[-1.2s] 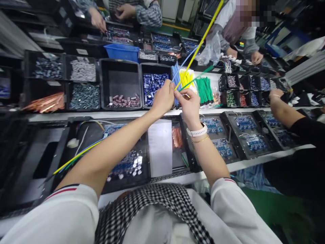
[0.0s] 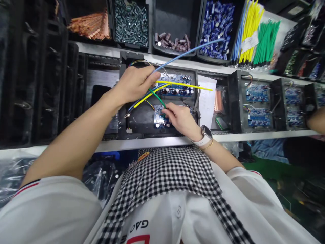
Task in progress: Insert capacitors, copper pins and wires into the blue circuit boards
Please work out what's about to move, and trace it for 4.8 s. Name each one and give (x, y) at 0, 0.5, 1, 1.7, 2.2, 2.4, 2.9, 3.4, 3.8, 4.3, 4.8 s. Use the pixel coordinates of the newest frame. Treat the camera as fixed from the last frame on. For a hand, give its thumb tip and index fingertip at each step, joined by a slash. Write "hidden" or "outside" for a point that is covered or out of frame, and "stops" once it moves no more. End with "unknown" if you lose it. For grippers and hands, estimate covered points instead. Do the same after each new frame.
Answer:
black tray with two blue circuit boards: (159, 98) (159, 98) (159, 98) (159, 98) (159, 98) (159, 98) (159, 98) (159, 98) (159, 98) (163, 105) (165, 104)
green wire: (156, 96) (157, 98) (157, 99) (155, 99) (155, 101) (155, 101) (156, 105) (159, 110) (158, 109) (157, 109) (152, 101)
yellow wire: (175, 84) (168, 95) (169, 95) (167, 95) (168, 94) (165, 96) (162, 98) (160, 109) (159, 108) (159, 107) (156, 102)
light blue wire: (183, 54) (189, 76) (182, 81) (179, 84) (172, 88) (170, 94) (168, 95) (160, 107) (160, 107) (160, 106) (160, 96)
left hand: (158, 75)/(152, 87) (158, 84)/(151, 90) (157, 85)/(151, 90) (157, 85)/(149, 90) (156, 90)/(153, 87) (154, 86)/(156, 87) (155, 85)/(153, 77) (152, 95)/(154, 88) (149, 97)/(144, 83) (149, 94)/(142, 83) (129, 109)/(118, 102)
right hand: (162, 112)/(164, 117) (180, 107)/(181, 114) (179, 111)/(181, 118) (177, 110)/(178, 114) (189, 96)/(192, 101) (181, 111)/(186, 118) (181, 113)/(184, 119) (174, 119)/(178, 120) (152, 109)/(148, 91) (183, 100)/(185, 79) (199, 106)/(197, 99)

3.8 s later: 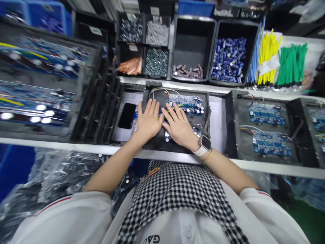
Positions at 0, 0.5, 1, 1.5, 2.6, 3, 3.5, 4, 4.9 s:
black tray with two blue circuit boards: (175, 117) (177, 124) (180, 121) (189, 129) outside outside outside outside hidden
black tray with two blue circuit boards: (264, 129) (264, 129) (264, 129) (264, 129) (264, 129) (264, 129) (264, 129) (265, 129) (186, 116)
green wire: (169, 126) (167, 125) (163, 119) (158, 114) hidden hidden hidden hidden hidden
yellow wire: (170, 125) (169, 124) (167, 119) (166, 118) hidden hidden hidden hidden hidden
light blue wire: (171, 123) (170, 123) (171, 115) (173, 110) hidden hidden hidden hidden hidden
left hand: (164, 114)/(162, 103) (164, 112)/(160, 102) (147, 122)/(140, 116) (136, 120)/(135, 113) outside outside unknown
right hand: (165, 124)/(163, 109) (192, 119)/(195, 102) (210, 126)/(210, 118) (229, 126)/(226, 116) (8, 83)/(49, 57) (37, 89)/(70, 62) (134, 105)/(139, 76) (234, 146)/(234, 144) (212, 95)/(207, 91)

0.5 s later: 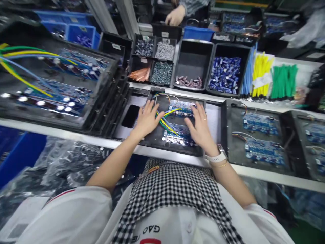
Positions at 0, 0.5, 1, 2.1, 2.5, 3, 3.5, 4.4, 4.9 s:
black tray with two blue circuit boards: (173, 123) (176, 122) (180, 127) (3, 64) (14, 64) outside outside hidden hidden
black tray with two blue circuit boards: (260, 139) (260, 139) (260, 139) (260, 139) (260, 139) (260, 139) (256, 135) (182, 120) (182, 120)
green wire: (164, 123) (161, 117) (155, 111) outside outside outside hidden hidden hidden
yellow wire: (165, 123) (164, 119) (162, 115) outside outside outside hidden hidden hidden
light blue wire: (167, 122) (168, 115) (169, 109) outside outside outside hidden hidden hidden
small dark green capacitors: hidden hidden hidden hidden hidden hidden hidden (165, 68) (206, 93)
left hand: (163, 113)/(160, 106) (147, 122)/(142, 116) (137, 118)/(137, 113) outside outside unknown
right hand: (186, 120)/(190, 106) (203, 128)/(206, 123) (217, 127)/(217, 119) (53, 79)/(80, 64) (68, 85)/(93, 68) (136, 102)/(143, 81) (225, 149)/(227, 148) (205, 101)/(201, 97) (209, 95)/(207, 93)

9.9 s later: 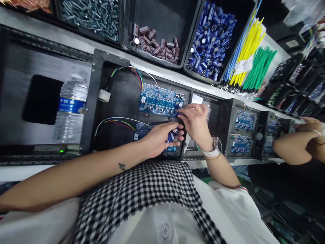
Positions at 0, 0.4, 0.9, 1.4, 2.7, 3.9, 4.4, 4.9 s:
handful of blue capacitors: (173, 135) (169, 136) (169, 132) (171, 135) hidden (155, 153) stops
left hand: (179, 125)/(184, 128) (173, 126)/(181, 128) (173, 123)/(177, 127) (176, 128)/(183, 125) (204, 65)/(209, 79) (163, 142)/(169, 146) (161, 143)/(167, 141) (162, 142)/(167, 142)
right hand: (180, 114)/(177, 113) (178, 116)/(175, 113) (177, 116)/(172, 112) (185, 111)/(180, 109) (186, 118)/(185, 115) (185, 118)/(187, 116) (186, 117)/(187, 116) (186, 116)/(184, 114)

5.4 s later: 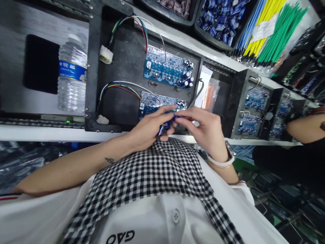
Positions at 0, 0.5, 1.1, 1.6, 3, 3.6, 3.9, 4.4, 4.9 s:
handful of blue capacitors: (166, 125) (162, 136) (172, 137) (177, 144) (165, 137) (169, 141) (168, 140) (173, 139) (177, 136)
left hand: (175, 116)/(178, 111) (173, 125)/(175, 129) (179, 135)/(182, 135) (185, 138)/(187, 140) (175, 122)/(175, 136) (176, 136)/(179, 141) (175, 136)/(179, 135) (182, 131)/(182, 133) (177, 134)/(183, 136)
right hand: (183, 113)/(178, 107) (197, 123)/(192, 122) (214, 149)/(209, 146) (181, 145)/(179, 143) (183, 121)/(176, 114) (182, 124)/(179, 121) (180, 127)/(176, 122) (186, 130)/(183, 124) (187, 120)/(183, 116)

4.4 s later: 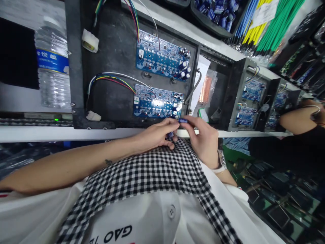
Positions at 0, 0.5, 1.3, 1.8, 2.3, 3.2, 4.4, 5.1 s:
blue capacitor: hidden (174, 130) (197, 115) (184, 117) (181, 115) (173, 109) hidden hidden
handful of brown capacitors: hidden hidden outside (160, 5) (156, 46) (130, 103) (125, 104) (116, 107)
left hand: (180, 125)/(180, 127) (174, 129)/(181, 130) outside unknown
right hand: (184, 124)/(180, 117) (185, 114)/(180, 110) (194, 119)/(196, 113) (186, 122)/(188, 116) (180, 123)/(180, 118) (172, 67)/(166, 67) (154, 62)/(151, 64) (134, 75)/(124, 64)

